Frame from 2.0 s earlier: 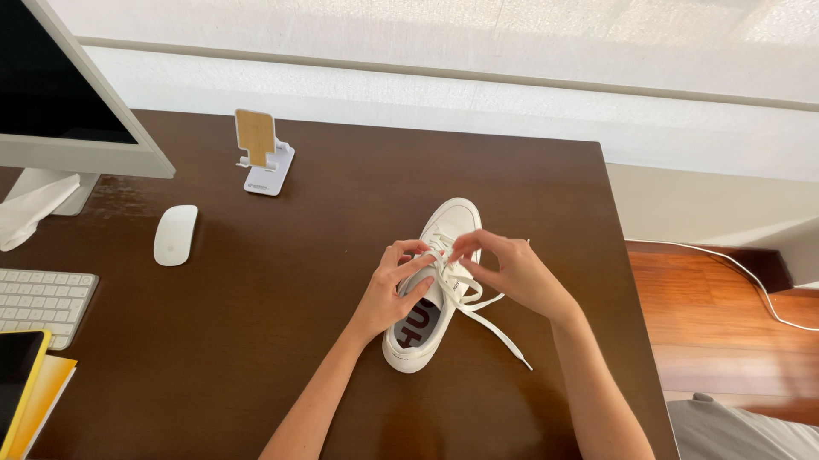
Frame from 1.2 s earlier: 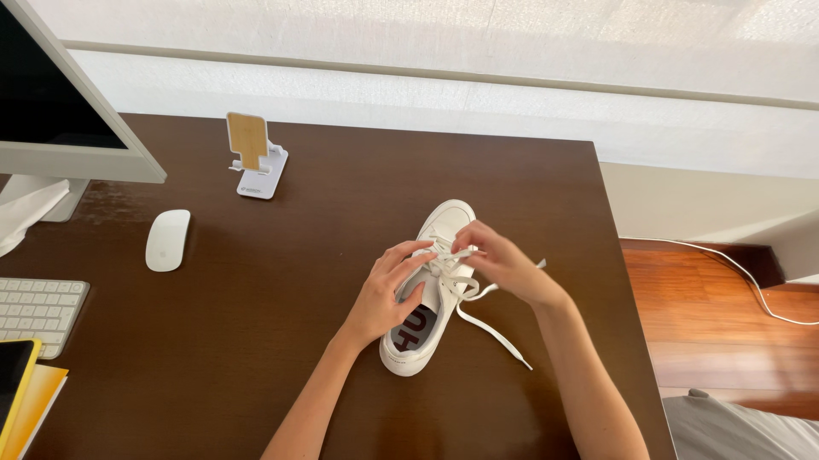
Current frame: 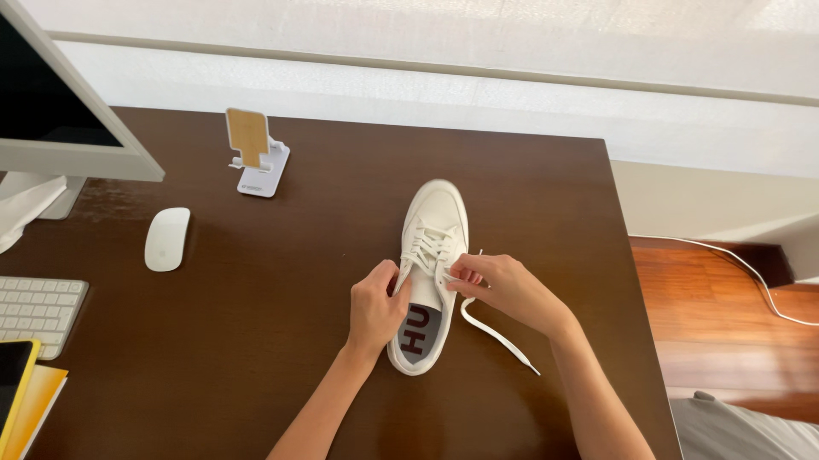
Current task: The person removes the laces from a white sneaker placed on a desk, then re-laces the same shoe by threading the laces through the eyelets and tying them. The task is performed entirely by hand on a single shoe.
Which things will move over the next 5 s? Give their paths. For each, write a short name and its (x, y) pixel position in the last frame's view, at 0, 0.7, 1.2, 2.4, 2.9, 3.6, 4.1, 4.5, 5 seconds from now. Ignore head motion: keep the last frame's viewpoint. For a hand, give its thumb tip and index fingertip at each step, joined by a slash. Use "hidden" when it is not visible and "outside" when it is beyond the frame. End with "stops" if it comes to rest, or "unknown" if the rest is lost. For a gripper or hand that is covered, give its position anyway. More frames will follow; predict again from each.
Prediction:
white sneaker: (427, 275) (428, 263) (424, 262) (418, 261) (401, 267) (410, 271) stops
white shoelace: (439, 262) (443, 273) (437, 262) (429, 255) (402, 242) (412, 244) (408, 246) stops
left hand: (406, 275)/(395, 287) (393, 296)/(387, 312) (393, 298)/(387, 312) (389, 291)/(382, 308) (387, 274)/(375, 287) (410, 266)/(411, 256) (411, 259)/(408, 256) (368, 246)/(370, 242) (413, 268)/(410, 259)
right hand: (447, 284)/(456, 279) (481, 312)/(481, 307) (461, 283)/(457, 261) (445, 301)/(448, 265) (420, 282)/(419, 258) (427, 263)/(429, 252) stops

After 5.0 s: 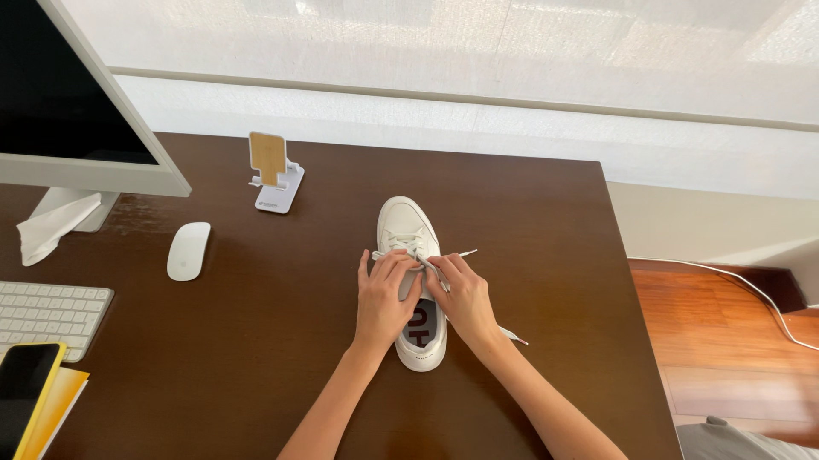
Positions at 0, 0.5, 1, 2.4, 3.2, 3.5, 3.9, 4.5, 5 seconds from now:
white shoelace: (409, 256) (411, 252) (392, 249) (404, 254) (416, 257) (418, 258) (414, 257) (413, 257) (405, 257)
left hand: (418, 276)/(415, 267) (401, 263)/(399, 263) (330, 237)/(323, 231) (385, 259)/(387, 255) (421, 285)/(421, 277) (420, 282)/(420, 275) (411, 276)/(411, 273) (399, 268)/(396, 266) (406, 273)/(390, 261)

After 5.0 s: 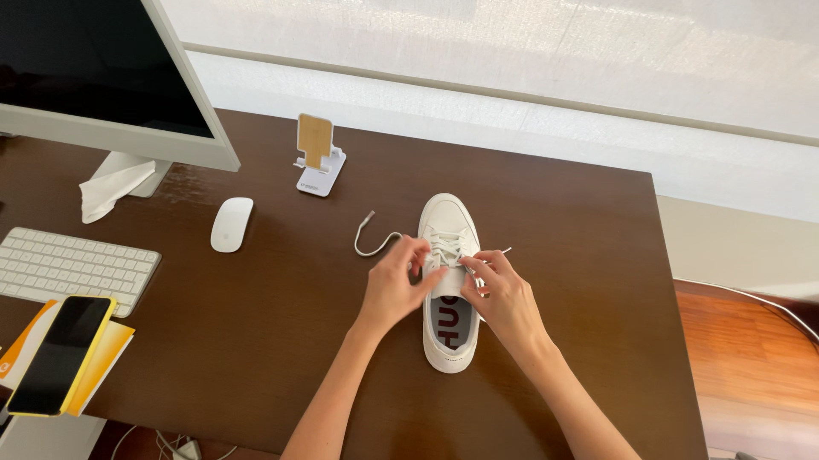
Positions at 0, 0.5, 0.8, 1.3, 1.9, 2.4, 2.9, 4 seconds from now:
white shoelace: (439, 250) (449, 250) (451, 251) stops
left hand: (439, 266)/(424, 254) (436, 265)/(434, 260) (439, 268)/(440, 263) (440, 269)/(436, 267) (439, 269)/(435, 270) (442, 268)/(435, 267) (443, 270)/(434, 276) (443, 272)/(433, 278)
right hand: (467, 277)/(462, 262) (470, 282)/(468, 266) (462, 279)/(452, 258) (450, 281)/(459, 272) (458, 295)/(480, 282) (459, 268)/(464, 240) (465, 267)/(455, 258) (450, 273)/(450, 260)

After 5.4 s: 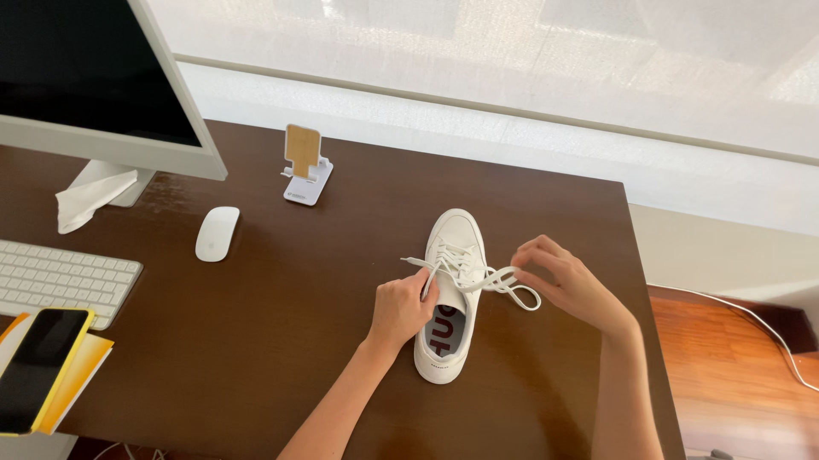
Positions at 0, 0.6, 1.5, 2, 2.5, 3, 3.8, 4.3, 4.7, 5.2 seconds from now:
white shoelace: (476, 275) (447, 259) (457, 264) (452, 263) (450, 259) (451, 261) (471, 279) (491, 280) (484, 254) (431, 264)
left hand: (434, 278)/(424, 292) (435, 277)/(426, 287) (435, 277)/(428, 284) (437, 281)/(429, 273) (436, 278)/(430, 269) (434, 278)/(431, 269) (434, 277)/(430, 268) (437, 287)/(451, 274) (454, 305)/(462, 287) (375, 245)/(375, 235)
right hand: (515, 275)/(515, 268) (452, 280)/(444, 265) (474, 259)/(471, 271) (448, 274)/(445, 266) (446, 272)/(441, 265) (445, 273)/(444, 268) (493, 255)/(493, 251) (567, 240)/(564, 236) (558, 217)/(549, 214) (470, 253)/(474, 218)

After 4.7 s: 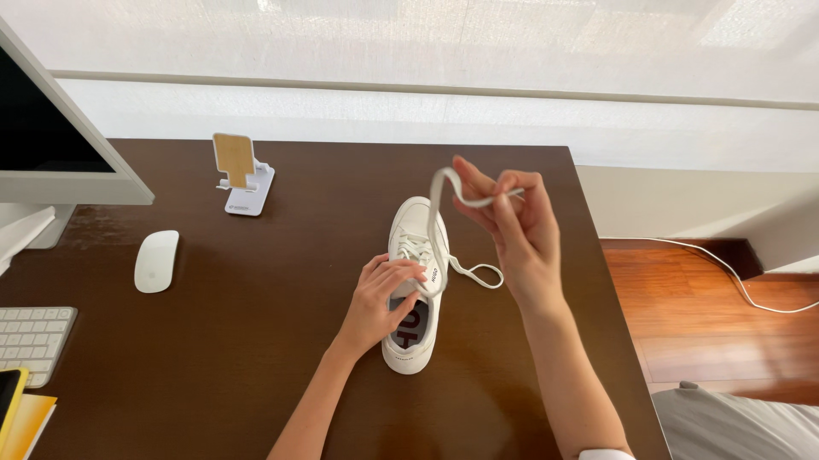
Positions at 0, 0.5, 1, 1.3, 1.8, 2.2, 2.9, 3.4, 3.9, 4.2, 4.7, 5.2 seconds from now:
white shoelace: (434, 240) (388, 254) (414, 251) (412, 251) (418, 254) (413, 252) (407, 252) stops
left hand: (417, 292)/(422, 273) (327, 243)/(327, 232) (406, 283)/(403, 249) (392, 283)/(407, 256) (404, 286)/(411, 271) (410, 284)/(416, 265) (413, 278)/(413, 265) (418, 265)/(414, 261) (420, 271)/(419, 254) (417, 266)/(417, 258) (417, 269)/(414, 264) (411, 266)/(410, 260)
right hand: (503, 193)/(494, 191) (426, 238)/(426, 202) (424, 274)/(433, 232) (442, 268)/(436, 236) (433, 273)/(434, 252) (433, 265)/(435, 250) (431, 272)/(432, 255) (432, 267)/(433, 246) (430, 274)/(461, 234) (431, 273)/(451, 238) (421, 277)/(435, 246) (424, 275)/(434, 246)

